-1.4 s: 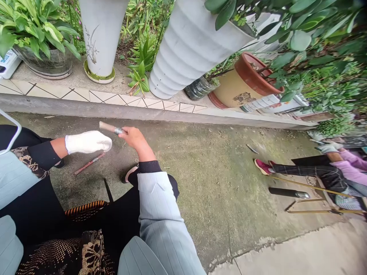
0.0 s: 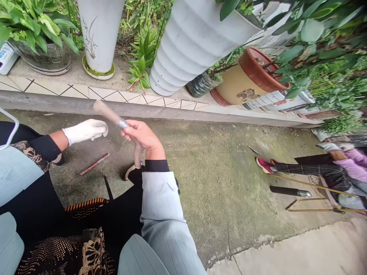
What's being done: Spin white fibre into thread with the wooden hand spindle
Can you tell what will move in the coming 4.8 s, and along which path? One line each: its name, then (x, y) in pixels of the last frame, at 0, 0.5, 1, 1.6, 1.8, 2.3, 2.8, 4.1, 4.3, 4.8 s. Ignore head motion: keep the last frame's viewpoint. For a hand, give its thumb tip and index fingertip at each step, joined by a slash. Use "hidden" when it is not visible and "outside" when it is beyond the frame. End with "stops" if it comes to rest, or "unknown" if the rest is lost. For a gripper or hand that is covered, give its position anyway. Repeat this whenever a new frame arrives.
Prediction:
wooden spindle stick wound with thread: (124, 125) (112, 152) (131, 119) (129, 123) (135, 117) (117, 139) (122, 134) (122, 141) (136, 117) (121, 136)
thin reddish stick: (95, 163) (95, 163) (95, 163) (100, 162) (100, 159) stops
left hand: (107, 131)/(105, 135) (105, 141)/(100, 145) (111, 143)/(109, 147) (108, 133)/(107, 138) (110, 143)/(108, 147) (103, 134)/(102, 137) (107, 145)/(102, 150) (103, 134)/(102, 138) (106, 138)/(103, 142) (105, 141)/(100, 145)
right hand: (122, 130)/(119, 129) (114, 156)/(116, 157) (129, 121)/(127, 125) (126, 128)/(123, 127) (131, 116)/(129, 119) (117, 145)/(114, 143) (123, 139)/(124, 139) (123, 146)/(115, 142) (137, 118)/(132, 121) (122, 141)/(123, 142)

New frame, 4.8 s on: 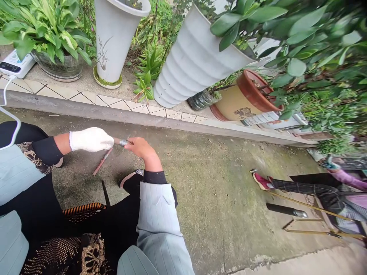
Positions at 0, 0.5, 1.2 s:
wooden spindle stick wound with thread: (124, 143) (139, 128) (130, 137)
left hand: (109, 147)/(104, 150) (119, 141)/(116, 147) (117, 140)/(114, 146)
right hand: (125, 147)/(125, 149) (137, 130)/(135, 133) (128, 142)/(124, 140)

